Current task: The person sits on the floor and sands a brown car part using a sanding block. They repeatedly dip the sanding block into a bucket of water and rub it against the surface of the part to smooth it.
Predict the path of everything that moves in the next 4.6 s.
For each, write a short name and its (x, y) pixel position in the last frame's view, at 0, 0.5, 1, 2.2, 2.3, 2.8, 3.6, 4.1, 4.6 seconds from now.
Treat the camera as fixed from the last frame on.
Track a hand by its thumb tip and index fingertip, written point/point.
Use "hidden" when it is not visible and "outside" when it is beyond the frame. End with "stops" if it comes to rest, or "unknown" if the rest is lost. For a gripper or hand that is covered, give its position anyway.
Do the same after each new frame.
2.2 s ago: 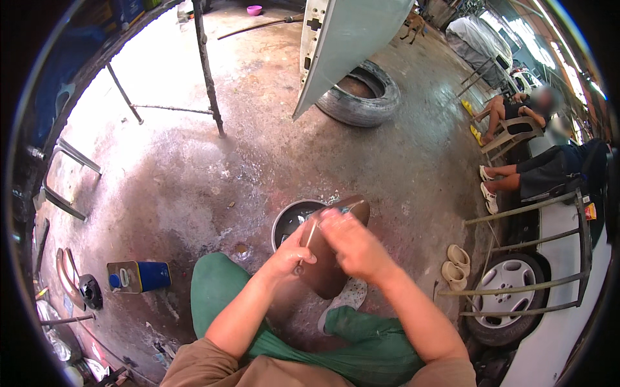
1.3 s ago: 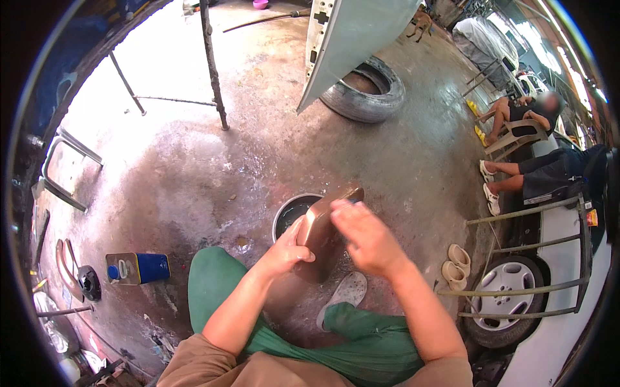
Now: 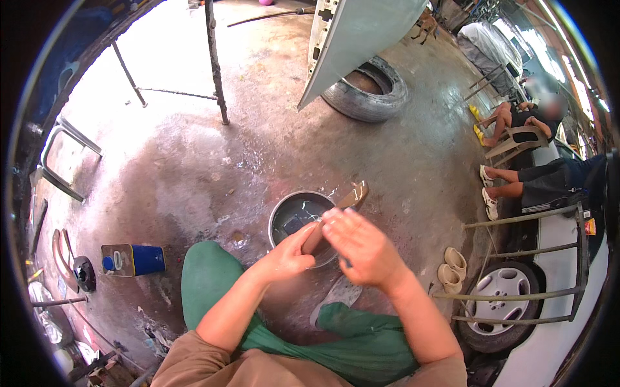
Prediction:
brown car part: (325, 225) (328, 224) (330, 234) (333, 222) (337, 222) (339, 240) (259, 218) (294, 235) (320, 253)
yellow sanding block wrapped in dark sandpaper: hidden hidden hidden hidden (388, 203) (368, 210) (313, 225) (333, 212) (347, 227)
left hand: (313, 263)/(326, 223) (314, 260)/(327, 221) (317, 265)/(328, 217) (304, 264)/(312, 214) (303, 264)/(314, 213) (327, 255)/(329, 220) (256, 210)/(254, 189) (287, 232)/(286, 203) (325, 243)/(318, 211)
right hand: (345, 254)/(328, 227) (352, 235)/(338, 206) (356, 231)/(347, 204) (381, 205)/(378, 181) (389, 201)/(385, 188) (360, 210)/(361, 199) (317, 228)/(316, 215) (339, 202)/(338, 195) (350, 218)/(349, 214)

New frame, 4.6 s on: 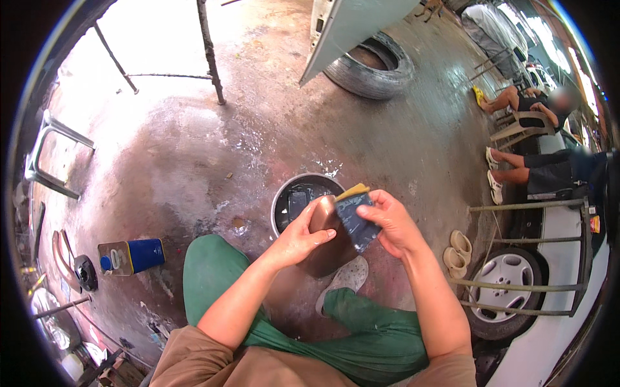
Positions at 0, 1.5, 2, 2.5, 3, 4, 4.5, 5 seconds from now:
brown car part: (327, 244) (324, 229) (327, 237) (328, 251) (325, 244) (332, 260) (307, 212) (317, 225)
yellow sanding block wrapped in dark sandpaper: (357, 217) (346, 218) (351, 213) (350, 214) (346, 226) (355, 218) (367, 226) (369, 215)
left hand: (334, 234)/(325, 198) (338, 246)/(332, 223) (339, 255)/(331, 229) (336, 263)/(336, 233) (333, 261)/(334, 233) (336, 271)/(343, 242) (292, 217)/(294, 184) (305, 264)/(315, 207)
right hand: (361, 207)/(359, 201) (336, 220)/(341, 204) (340, 214)/(343, 207) (337, 218)/(341, 209) (335, 235)/(344, 215) (342, 233)/(347, 209) (354, 223)/(354, 193) (358, 231)/(361, 207)

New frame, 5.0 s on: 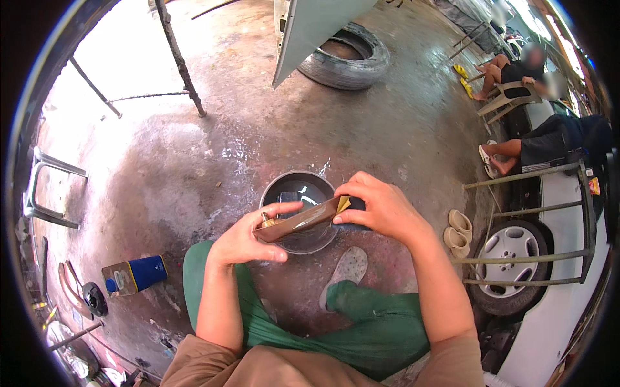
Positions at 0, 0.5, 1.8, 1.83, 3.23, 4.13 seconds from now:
brown car part: (298, 221) (289, 169) (291, 171) (293, 171) (337, 186) (341, 185)
yellow sanding block wrapped in dark sandpaper: (351, 204) (342, 161) (326, 190) (330, 185) (370, 175) (381, 177)
left hand: (290, 260)/(296, 203) (271, 215)/(271, 179) (270, 207)/(250, 183) (276, 207)/(255, 185) (339, 201)/(338, 169) (347, 206)/(349, 172)
right hand: (341, 221)/(342, 197) (337, 170)/(347, 149) (316, 189)/(318, 188) (318, 186)/(319, 186) (358, 179)/(360, 168) (370, 182)/(373, 171)

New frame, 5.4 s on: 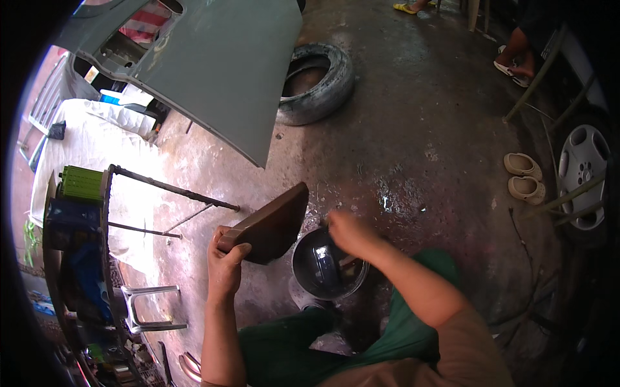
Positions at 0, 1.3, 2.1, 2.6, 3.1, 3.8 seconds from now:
brown car part: (271, 226) (293, 221) (310, 199) (307, 244) (301, 232) (305, 238)
yellow sanding block wrapped in dark sandpaper: hidden hidden (360, 197) (334, 214) (312, 231) (317, 216)
left hand: (247, 247)/(240, 231) (283, 255)/(280, 240) (254, 253)/(264, 224) (316, 253)/(307, 223) (316, 248)/(309, 228) (315, 254)/(309, 239)
right hand: (331, 226)/(330, 225) (319, 214)/(305, 198) (364, 170)/(350, 164) (322, 223)/(318, 210) (301, 234)/(304, 207) (303, 220)/(307, 211)

